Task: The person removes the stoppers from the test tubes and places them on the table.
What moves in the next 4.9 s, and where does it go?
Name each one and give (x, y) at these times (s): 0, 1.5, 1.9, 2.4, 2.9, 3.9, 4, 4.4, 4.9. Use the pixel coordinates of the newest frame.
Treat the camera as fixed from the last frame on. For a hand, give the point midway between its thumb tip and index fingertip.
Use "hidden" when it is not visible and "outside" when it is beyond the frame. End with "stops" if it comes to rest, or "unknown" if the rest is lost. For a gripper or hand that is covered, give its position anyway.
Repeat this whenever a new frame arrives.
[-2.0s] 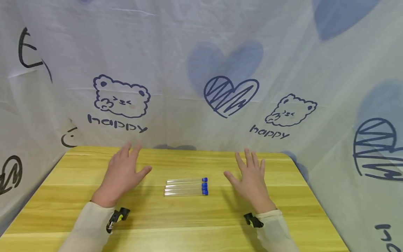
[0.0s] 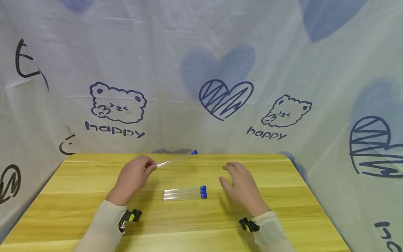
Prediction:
clear test tube: (175, 160) (185, 171) (182, 171) (183, 171) (183, 172) (182, 172) (182, 172) (182, 172) (182, 168)
blue stopper: (195, 152) (213, 170) stops
left hand: (157, 165) (164, 169) (161, 170) (162, 173) (162, 174) (160, 173) (160, 173) (161, 173) (160, 167)
right hand: (219, 170) (210, 167) stops

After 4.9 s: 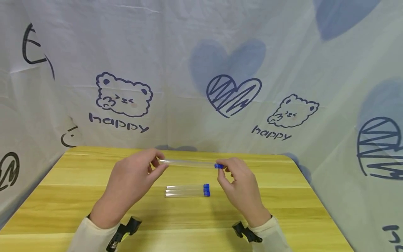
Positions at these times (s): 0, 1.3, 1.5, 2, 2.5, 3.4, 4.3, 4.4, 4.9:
clear test tube: (188, 163) (187, 166) (188, 167) (190, 167) (191, 166) (189, 167) (187, 168) (189, 170) (190, 176)
left hand: (166, 162) (166, 166) (167, 168) (170, 166) (171, 166) (169, 166) (169, 164) (169, 166) (173, 169)

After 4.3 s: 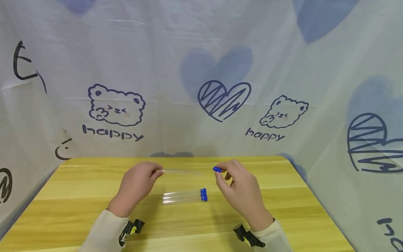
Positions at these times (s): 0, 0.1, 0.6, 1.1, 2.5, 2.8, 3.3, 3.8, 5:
clear test tube: (181, 173) (184, 175) (185, 181) (184, 186) stops
blue stopper: (217, 169) (217, 170) (214, 172) (213, 174) (218, 173) (221, 176) (218, 176) (233, 180) hidden
left hand: (164, 170) (165, 172) (169, 175) (167, 184) (167, 176) (156, 166) (149, 166) (151, 175) (152, 178)
right hand: (213, 170) (212, 171) (210, 173) (209, 174) (214, 172) (214, 171) (213, 173) (228, 178) (229, 192)

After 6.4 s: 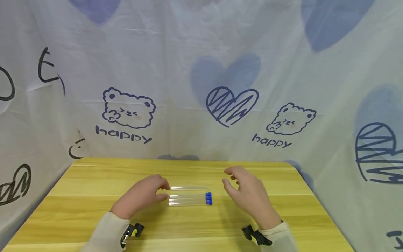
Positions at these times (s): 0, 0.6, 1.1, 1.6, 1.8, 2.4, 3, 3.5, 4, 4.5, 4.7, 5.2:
clear test tube: (188, 204) (189, 204) (190, 203) (192, 185) (189, 179) stops
blue stopper: (209, 203) (209, 203) (210, 200) (215, 181) (214, 176) (217, 177) stops
left hand: (169, 190) (170, 199) (171, 200) (171, 187) (168, 182) (168, 181) (171, 178) (168, 178) stops
right hand: (222, 174) (219, 178) (219, 179) (220, 176) (218, 175) (215, 175) (218, 173) (215, 174) (214, 175) (215, 176) (214, 176) (217, 174)

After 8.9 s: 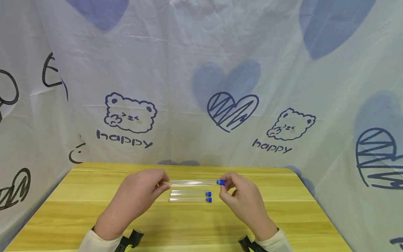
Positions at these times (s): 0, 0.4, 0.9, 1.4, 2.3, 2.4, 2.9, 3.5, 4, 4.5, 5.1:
clear test tube: (193, 183) (194, 184) (192, 181) (193, 181) (189, 181) (189, 180) (191, 180) (191, 177) (191, 177) (190, 177) (184, 173)
blue stopper: (221, 183) (221, 181) (220, 181) (221, 180) (217, 184) (218, 183) (221, 182) (223, 181) (231, 187) (237, 196) (235, 201)
right hand: (219, 182) (218, 181) (215, 180) (216, 180) (213, 182) (213, 181) (215, 180) (217, 177) (226, 186) (234, 194) (232, 199)

